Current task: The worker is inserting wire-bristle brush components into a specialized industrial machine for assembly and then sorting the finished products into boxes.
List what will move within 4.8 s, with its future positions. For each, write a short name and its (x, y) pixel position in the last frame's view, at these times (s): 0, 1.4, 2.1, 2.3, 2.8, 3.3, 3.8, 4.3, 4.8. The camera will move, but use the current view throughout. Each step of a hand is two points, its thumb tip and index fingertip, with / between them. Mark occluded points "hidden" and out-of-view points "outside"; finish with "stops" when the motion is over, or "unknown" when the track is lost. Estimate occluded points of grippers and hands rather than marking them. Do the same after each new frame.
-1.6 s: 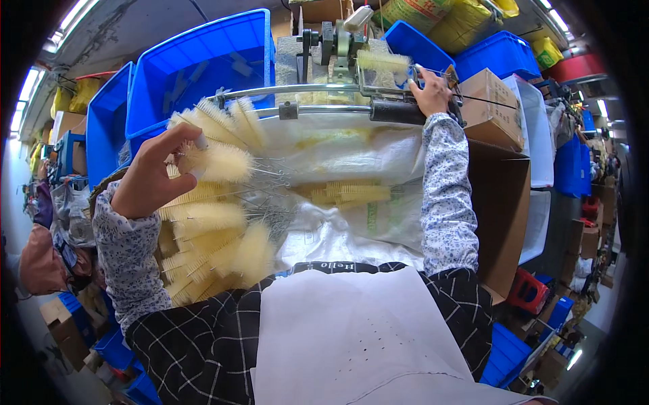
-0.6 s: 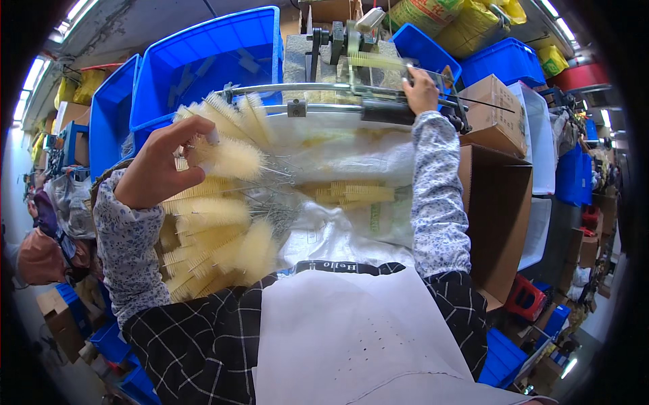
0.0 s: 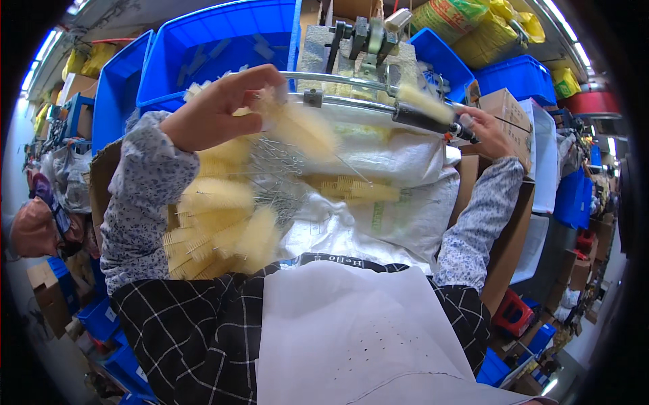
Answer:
sliding metal carriage with black grip: (420, 118) (420, 118) (390, 109) (354, 103) (406, 113) (420, 117) stops
yellow bristle brush: (424, 102) (370, 180) (370, 180) (370, 180) (370, 180) (370, 180) hidden hidden hidden
yellow bristle brush: (299, 124) (403, 64) (385, 59) (353, 53) (400, 62) (430, 84) (376, 178) stops
yellow bristle brush: hidden (270, 115) (251, 110) (258, 109) (246, 112) (292, 109) (391, 69) (401, 68) (401, 65)
yellow bristle brush: hidden hidden hidden hidden hidden hidden hidden (241, 114) (251, 98)
left hand: (267, 122)/(286, 92) (246, 104)/(260, 89) (216, 109)/(232, 81) (218, 109)/(240, 83) (213, 112)/(230, 85) (258, 104)/(277, 78) (252, 106)/(270, 64) (214, 109)/(224, 92) (220, 96)/(234, 70)
right hand: (460, 116)/(454, 107) (414, 76)/(409, 63) (411, 80)/(417, 68) (381, 72)/(387, 60) (425, 85)/(431, 74) (464, 106)/(459, 102) (407, 92)/(399, 81) (416, 82)/(410, 70) (417, 74)/(408, 61)

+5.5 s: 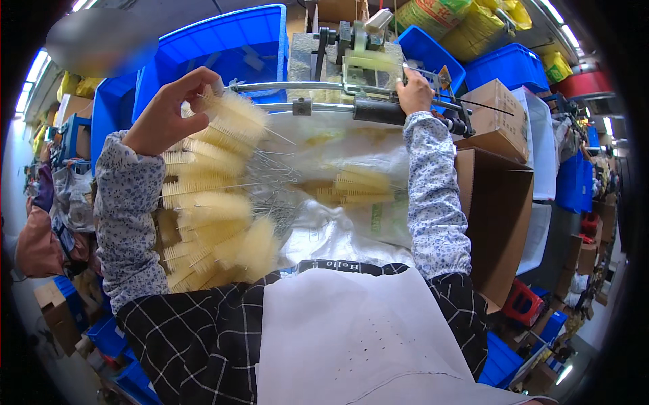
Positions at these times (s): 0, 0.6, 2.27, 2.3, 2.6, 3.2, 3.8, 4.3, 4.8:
sliding metal carriage with black grip: (379, 111) (373, 110) (403, 115) (403, 115) (403, 115) (393, 113) (354, 108) (408, 115) (407, 115)
yellow bristle brush: (370, 62) (365, 60) (364, 182) (364, 182) (364, 182) (364, 182) (364, 182) (364, 182) hidden
yellow bristle brush: (235, 113) (232, 116) (386, 70) (386, 70) (387, 65) (384, 63) (347, 57) (396, 65) (365, 185)
yellow bristle brush: hidden hidden (232, 149) (232, 149) (227, 126) (231, 121) (243, 120) (257, 120) (348, 135)
left hand: (206, 115)/(220, 85) (202, 118)/(217, 90) (211, 149)/(220, 129) (208, 149)/(218, 130) (201, 131)/(216, 106) (199, 127)/(218, 96) (212, 123)/(229, 95) (222, 123)/(235, 96) (302, 139)/(317, 118)
right hand: (400, 81)/(406, 68) (394, 80)/(398, 70) (404, 82)/(400, 71) (404, 83)/(400, 71) (404, 75)/(396, 62) (410, 82)/(416, 70) (378, 77)/(384, 64) (439, 73)/(441, 69) (375, 144)/(356, 135)

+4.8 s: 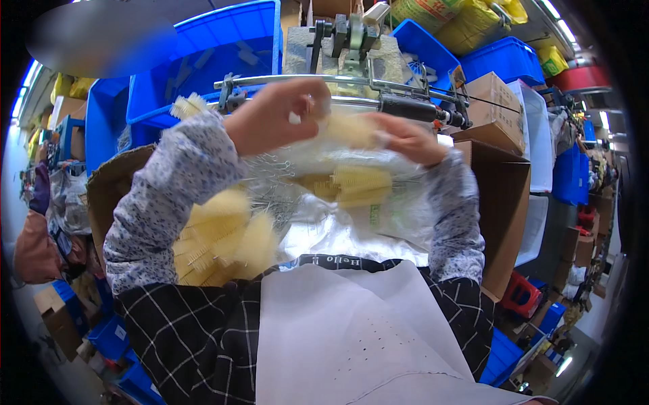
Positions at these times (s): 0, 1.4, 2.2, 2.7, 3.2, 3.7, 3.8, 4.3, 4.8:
sliding metal carriage with black grip: (408, 107) (402, 109) (342, 102) (411, 109) (403, 107) stops
yellow bristle brush: (347, 129) (392, 58) (337, 50) (398, 61) (348, 133) stops
yellow bristle brush: hidden (232, 123) (240, 116) (244, 121) (318, 118) (390, 61) (388, 61) (383, 58) (393, 57)
yellow bristle brush: hidden hidden hidden hidden hidden (214, 147) (213, 146) (218, 133) (217, 122)
left hand: (303, 131)/(318, 110) (196, 135)/(212, 104) (199, 129)/(220, 99) (209, 120)/(228, 86) (280, 115)/(295, 86) (191, 150)/(191, 129) (194, 150)/(194, 131) (192, 137)/(203, 118) (176, 127)/(193, 96)
right hand: (376, 136)/(356, 127) (418, 78)/(427, 63) (369, 68)/(374, 56) (434, 70)/(438, 66) (409, 123)/(393, 106) (404, 75)/(400, 64) (403, 74)/(400, 64) (402, 70)/(395, 58) (417, 79)/(425, 66)

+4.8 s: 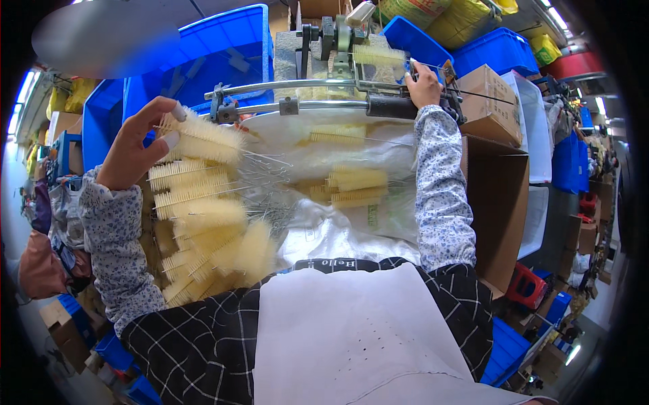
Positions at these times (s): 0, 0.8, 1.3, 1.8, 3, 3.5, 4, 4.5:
sliding metal carriage with black grip: (391, 106) (368, 104) (408, 107) (400, 108) (400, 108) (400, 108) (382, 105) (331, 103)
yellow bristle brush: (379, 56) (356, 53) (393, 61) (354, 153) stops
yellow bristle brush: (205, 136) (218, 135) (254, 127) (304, 129) (376, 63) (377, 57) (371, 55) (323, 53)
yellow bristle brush: hidden hidden hidden hidden (192, 153) (220, 141) (215, 138) (231, 133)
left hand: (166, 143)/(179, 112) (178, 138)/(193, 104) (208, 128)/(226, 94) (264, 145)/(270, 99) (159, 167)/(171, 134) (185, 157)/(198, 121) (183, 154)/(194, 116) (192, 148)/(209, 111)
right hand: (405, 76)/(413, 62) (385, 71)/(390, 59) (432, 71)/(431, 66) (328, 129)/(316, 118) (395, 75)/(388, 63) (393, 65)/(387, 51) (398, 73)/(403, 60) (357, 67)/(360, 56)

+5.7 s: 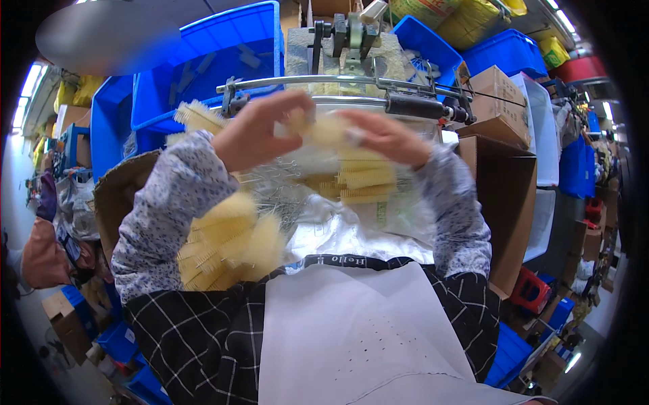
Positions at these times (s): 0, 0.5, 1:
yellow bristle brush: (320, 130) (388, 63) (387, 62)
left hand: (289, 142)/(303, 115) (188, 189)/(184, 174) (186, 189)/(184, 171)
right hand: (349, 135)/(333, 123) (406, 73)/(400, 61) (404, 71)/(397, 59)

